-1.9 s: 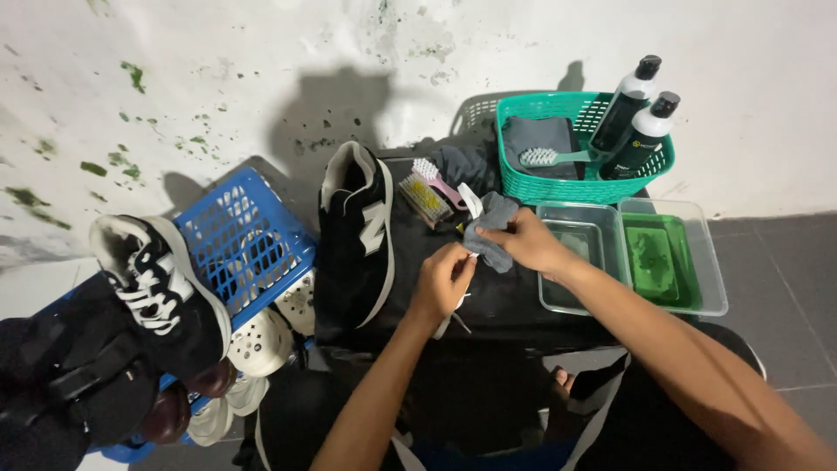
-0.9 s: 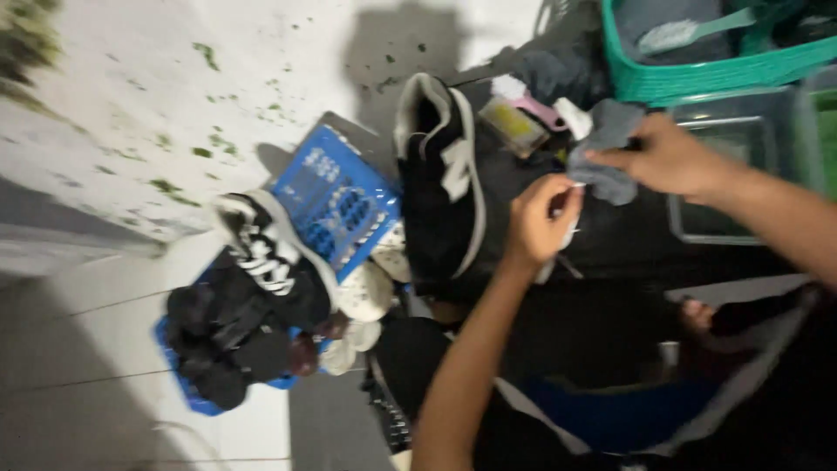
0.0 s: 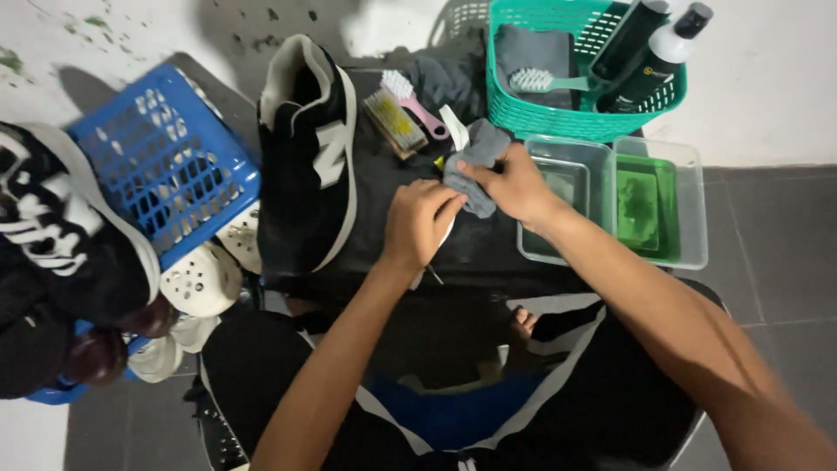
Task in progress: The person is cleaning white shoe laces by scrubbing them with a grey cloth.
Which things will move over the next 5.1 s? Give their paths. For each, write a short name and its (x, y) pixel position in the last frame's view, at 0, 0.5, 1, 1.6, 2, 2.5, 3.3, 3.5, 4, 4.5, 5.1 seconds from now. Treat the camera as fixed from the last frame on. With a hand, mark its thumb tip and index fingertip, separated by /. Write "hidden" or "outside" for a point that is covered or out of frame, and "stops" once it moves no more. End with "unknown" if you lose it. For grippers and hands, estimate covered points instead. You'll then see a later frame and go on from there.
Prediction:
grey cleaning cloth: (476, 166) (476, 169) (504, 138) (555, 89) (505, 139) (479, 177) (482, 180) (483, 180) (473, 198) (493, 174) (492, 177)
white shoelace: (456, 209) (462, 200) (480, 207) (443, 179) (430, 198) (437, 205) (443, 200) (443, 200) (444, 176) (449, 187) (461, 158)
left hand: (467, 197)/(458, 206) (468, 204)/(460, 215) (477, 221)/(474, 229) (448, 182)/(443, 187) (435, 153)/(435, 163) (454, 150)/(455, 155) (449, 133)/(462, 137) (464, 140)/(468, 148) (419, 110)/(424, 135) (471, 136)/(471, 135) (452, 115)/(443, 138)
right hand: (463, 167)/(459, 166) (460, 169)/(459, 168) (482, 137)/(483, 137) (543, 76)/(533, 80) (501, 143)/(493, 143) (468, 189)/(456, 182) (473, 183)/(461, 185) (471, 180)/(462, 186) (462, 208)/(450, 208) (485, 173)/(479, 185) (479, 173)/(477, 187)

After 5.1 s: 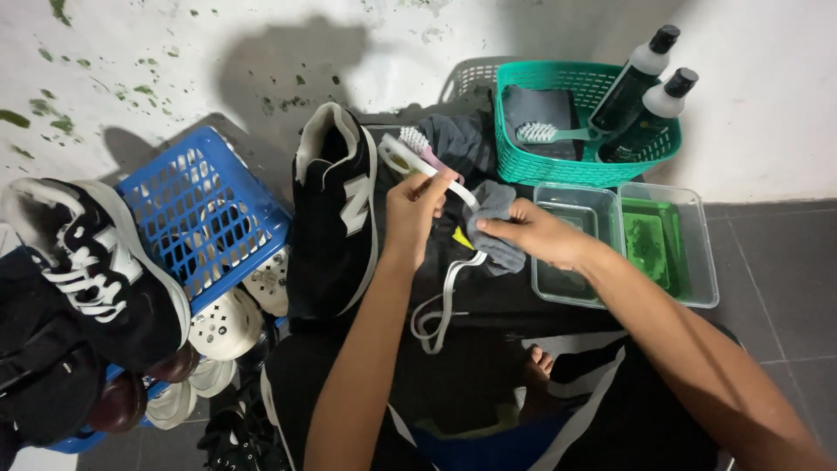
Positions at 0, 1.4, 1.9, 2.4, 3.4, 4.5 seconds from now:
grey cleaning cloth: (494, 225) (497, 227) (495, 225) (508, 195) (489, 214) (492, 226)
white shoelace: (464, 209) (468, 206) (463, 203) (468, 224) (462, 241) (469, 240)
left hand: (455, 173)/(448, 193) (458, 188)/(463, 180) (461, 172)/(451, 200) (465, 154)/(453, 176) (491, 156)/(467, 184) (432, 143)/(441, 176)
right hand: (482, 222)/(480, 234) (468, 216)/(513, 243) (479, 222)/(485, 236) (504, 192)/(508, 214) (479, 215)/(465, 212) (467, 228)/(471, 236)

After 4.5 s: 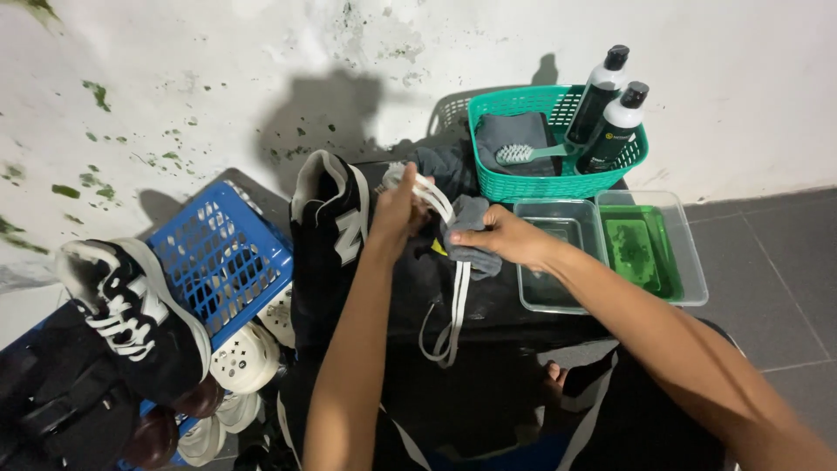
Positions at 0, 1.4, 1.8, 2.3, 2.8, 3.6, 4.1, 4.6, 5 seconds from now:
grey cleaning cloth: (472, 234) (470, 243) (475, 253) (485, 240) (464, 242) (462, 247) (473, 241) (464, 258) (475, 242)
white shoelace: (455, 249) (445, 234) (444, 235) (445, 211) (433, 218) (432, 222) (430, 203) (422, 209) (423, 199)
left hand: (413, 166)/(427, 194) (445, 194)/(442, 222) (417, 188)/(436, 197) (466, 213)/(470, 235) (438, 193)/(453, 194) (434, 195)/(452, 189) (434, 197)/(452, 210) (427, 193)/(452, 206) (442, 192)/(460, 225)
right hand: (449, 238)/(455, 245) (451, 256)/(452, 256) (462, 268)/(458, 268) (467, 245)/(466, 248) (445, 250)/(454, 258) (446, 257)/(445, 259) (459, 249)/(455, 249) (448, 270)/(447, 271) (461, 247)/(459, 251)

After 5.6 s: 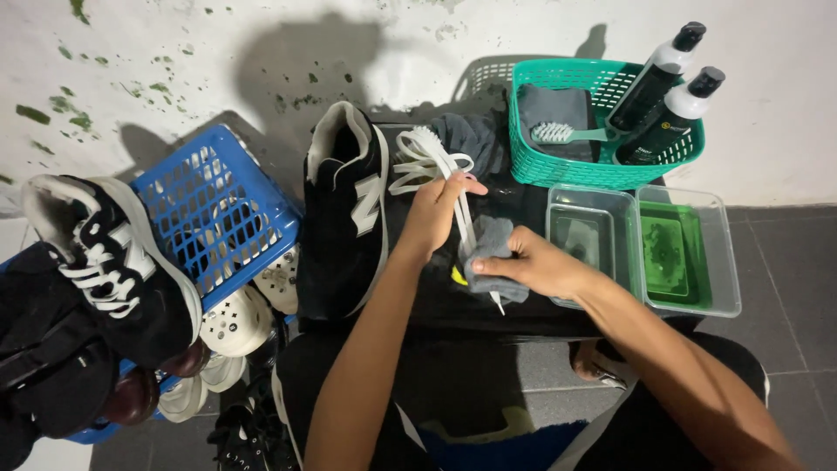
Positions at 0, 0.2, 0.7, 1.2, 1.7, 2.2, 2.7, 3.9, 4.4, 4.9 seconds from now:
grey cleaning cloth: (492, 259) (492, 273) (528, 232) (518, 214) (508, 224) (503, 219) (499, 220) (502, 229) (521, 218) (527, 210)
white shoelace: (445, 179) (443, 179) (429, 178) (428, 171) (437, 174) (441, 175) (448, 174) (466, 179) (475, 178) (474, 182)
left hand: (462, 172)/(486, 182) (455, 172)/(480, 183) (427, 161)/(456, 174) (459, 191)/(461, 165) (491, 218)/(462, 171) (486, 226)/(464, 176) (468, 207)/(486, 186) (494, 247)/(489, 272) (498, 251)/(486, 274) (493, 246)/(480, 208)
right hand: (477, 270)/(472, 272) (477, 288)/(472, 289) (514, 246)/(506, 240) (514, 213)/(530, 239) (495, 227)/(521, 235) (489, 247)/(506, 242) (502, 241)/(491, 218) (487, 224)/(483, 222) (504, 207)/(503, 210) (510, 197)/(510, 206)

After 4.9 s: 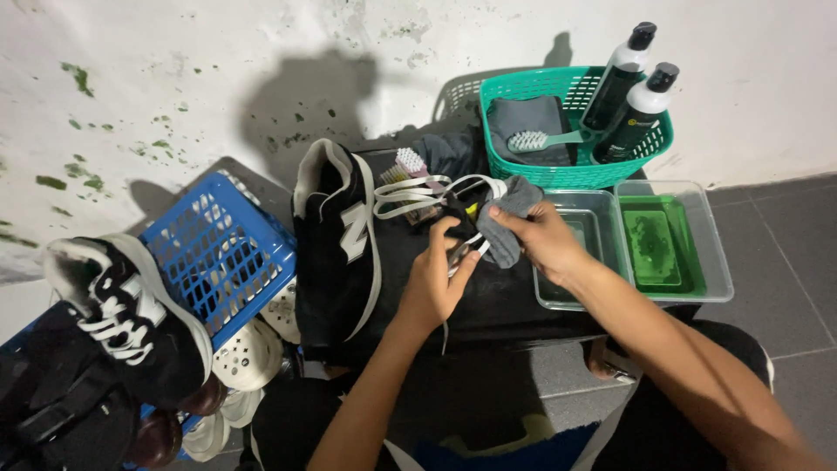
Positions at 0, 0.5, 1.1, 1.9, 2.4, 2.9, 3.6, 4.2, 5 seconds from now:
grey cleaning cloth: (506, 218) (502, 221) (495, 225) (501, 222) (507, 214) (500, 221) (505, 215) (515, 203) (511, 208)
white shoelace: (451, 198) (446, 199) (445, 205) (456, 211) (459, 208) (460, 204) (471, 220) (480, 235) (479, 233)
left hand: (474, 257)/(459, 222) (478, 243)/(467, 263) (467, 270)/(466, 268) (474, 266)/(458, 296) (465, 275)/(450, 239) (475, 252)/(468, 270) (476, 269)/(466, 289) (447, 260)/(435, 278) (499, 282)/(469, 221)

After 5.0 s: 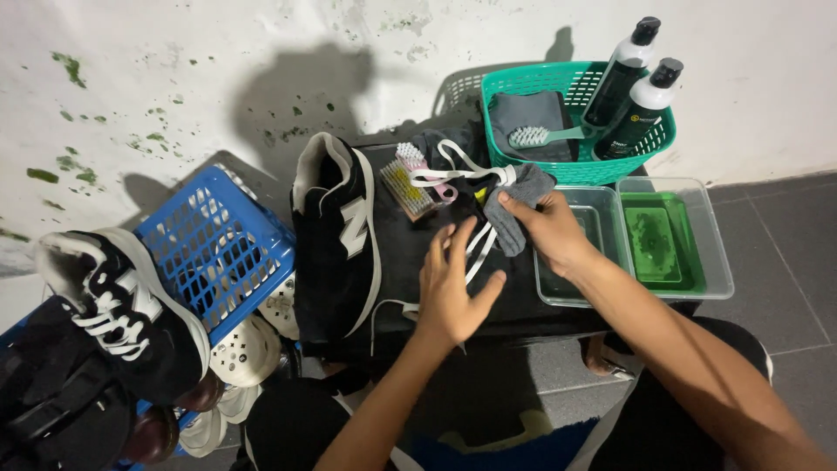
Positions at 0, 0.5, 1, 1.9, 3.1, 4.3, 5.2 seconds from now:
grey cleaning cloth: (515, 204) (511, 206) (505, 212) (504, 208) (503, 208) (485, 211) (503, 213)
white shoelace: (483, 229) (487, 230) (480, 235) (475, 230) (473, 238) (466, 244) (483, 242)
left hand: (502, 278)/(474, 216) (508, 312)/(485, 247) (505, 309)/(484, 272) (479, 243)/(468, 246) (468, 245)/(468, 243) (471, 250)/(466, 251) (492, 249)/(479, 268)
right hand: (498, 196)/(497, 200) (494, 202)/(493, 205) (488, 206)/(487, 214) (496, 205)/(493, 212) (488, 200)/(485, 202) (462, 205)/(462, 207) (482, 210)/(483, 214)

